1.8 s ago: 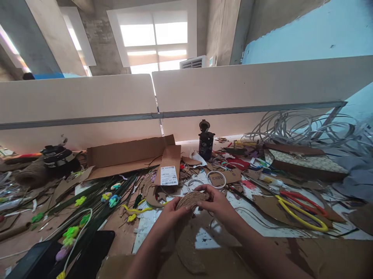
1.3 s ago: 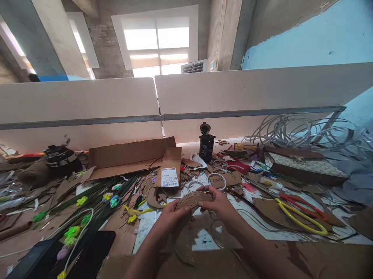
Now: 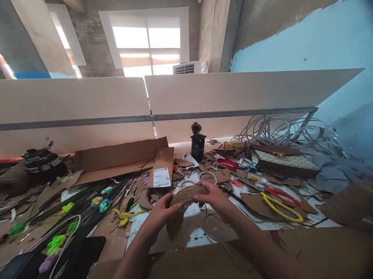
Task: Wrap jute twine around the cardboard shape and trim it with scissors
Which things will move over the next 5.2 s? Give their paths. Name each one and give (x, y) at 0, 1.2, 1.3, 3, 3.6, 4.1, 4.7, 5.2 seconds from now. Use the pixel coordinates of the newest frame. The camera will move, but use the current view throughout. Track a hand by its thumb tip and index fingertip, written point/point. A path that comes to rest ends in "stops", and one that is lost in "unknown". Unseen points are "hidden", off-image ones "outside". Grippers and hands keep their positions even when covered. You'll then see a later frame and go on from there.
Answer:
twine-covered cardboard crescent: (181, 201) (193, 244) (193, 244) (188, 244) (190, 247) (189, 250) (190, 247) (189, 242)
yellow-handled scissors: (275, 204) (275, 204) (275, 204) (257, 241) (235, 239) (228, 235) (229, 235) (258, 220)
jute twine strand: (209, 225) (222, 243) (222, 245) (210, 225) (207, 237) (205, 240) (206, 237) (208, 236)
left hand: (185, 203)/(183, 200) (208, 221)/(204, 213) (210, 221)/(206, 215) (190, 208)/(192, 200) (192, 208)/(193, 205) (196, 213)/(193, 218) (194, 210)/(194, 213) (195, 205)/(193, 199)
right hand: (193, 197)/(194, 190) (205, 217)/(205, 209) (204, 218)/(205, 211) (255, 244)/(241, 221) (240, 251)/(227, 224) (235, 244)/(223, 221) (235, 241)/(222, 219) (249, 219)/(241, 201)

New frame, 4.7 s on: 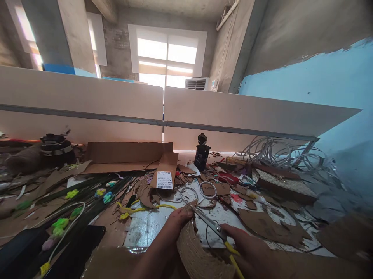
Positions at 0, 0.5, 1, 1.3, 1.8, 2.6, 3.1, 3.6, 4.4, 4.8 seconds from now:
twine-covered cardboard crescent: (189, 246) (187, 243) (187, 238) (189, 241) (183, 243) (192, 200) (196, 191) (198, 189) (192, 187) (192, 185)
yellow-handled scissors: (226, 243) (255, 232) (275, 215) (267, 214) (279, 223) stops
left hand: (196, 212)/(195, 216) (196, 209)/(195, 204) (198, 209)/(195, 207) (198, 210)/(200, 205) (197, 220)/(195, 203) (194, 212)/(193, 205) (193, 209)/(186, 201) (192, 207)/(187, 204) (186, 203)/(180, 204) (184, 202)/(179, 204)
right hand: (230, 251)/(219, 228) (247, 231)/(239, 213) (281, 218)/(273, 204) (273, 215)/(264, 203) (199, 219)/(198, 209) (202, 200)/(202, 204) (207, 193)/(208, 198) (208, 193)/(208, 197) outside (213, 242)/(211, 242)

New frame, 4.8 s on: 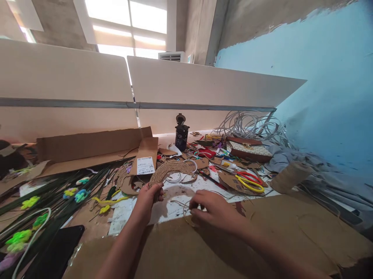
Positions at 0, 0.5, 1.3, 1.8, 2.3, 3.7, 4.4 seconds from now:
twine-covered cardboard crescent: (171, 167) (170, 170) (174, 174) (169, 181) (169, 183) (168, 184) (170, 181)
jute twine strand: (184, 205) (183, 208) (208, 194) (188, 208) (189, 210) (190, 211) (187, 207)
left hand: (164, 184)/(160, 187) (161, 186)/(159, 187) (165, 186)/(163, 188) (169, 188)/(168, 192) (172, 189)/(167, 194) (173, 194)/(169, 193) (169, 193)/(165, 194)
right hand: (194, 211)/(192, 212) (181, 197)/(180, 197) (207, 161)/(210, 164) (177, 184)/(178, 188) (178, 184)/(177, 188) (177, 184)/(175, 187) (178, 185)/(179, 178)

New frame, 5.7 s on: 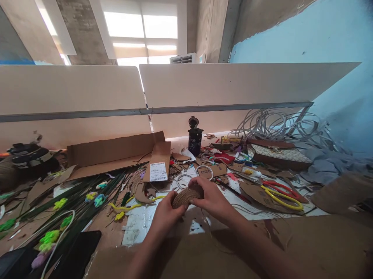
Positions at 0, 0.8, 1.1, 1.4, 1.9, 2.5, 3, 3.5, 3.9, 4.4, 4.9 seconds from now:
twine-covered cardboard crescent: (185, 195) (183, 196) (179, 184) (182, 185) (180, 190) (180, 191) (180, 192) (180, 200) (179, 203) (179, 204) (179, 209)
jute twine strand: (207, 223) (206, 223) (200, 215) (197, 218) (233, 207) (232, 207) (233, 206) (233, 207) (233, 205) stops
left hand: (189, 205)/(183, 200) (190, 204)/(184, 199) (181, 193)/(174, 192) (183, 195)/(177, 195) (182, 199)/(179, 198) (184, 199)/(180, 199) (186, 199)/(181, 199) (187, 207)/(187, 196) (186, 200)/(185, 196) stops
right hand: (193, 200)/(190, 188) (192, 201)/(185, 187) (193, 191)/(190, 189) (190, 200)/(190, 203) (189, 197)/(189, 198) (189, 195)/(191, 198) (190, 196)/(190, 196) (190, 196)/(191, 198) (190, 197)/(187, 197) (192, 197)/(191, 199) (190, 197)/(187, 198)

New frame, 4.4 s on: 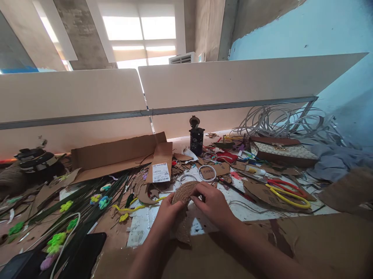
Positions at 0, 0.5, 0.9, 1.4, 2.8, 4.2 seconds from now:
twine-covered cardboard crescent: (182, 205) (182, 209) (182, 214) (182, 216) (184, 229) (185, 230)

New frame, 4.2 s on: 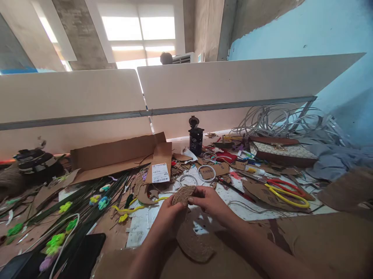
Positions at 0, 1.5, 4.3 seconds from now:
yellow-handled scissors: (281, 194) (281, 194) (235, 241)
jute twine strand: (238, 204) (237, 204) (216, 211)
left hand: (189, 204)/(188, 197) (188, 204)/(188, 198) (181, 196)/(183, 193)
right hand: (187, 200)/(188, 198) (190, 198)/(191, 199) (235, 251)/(224, 227)

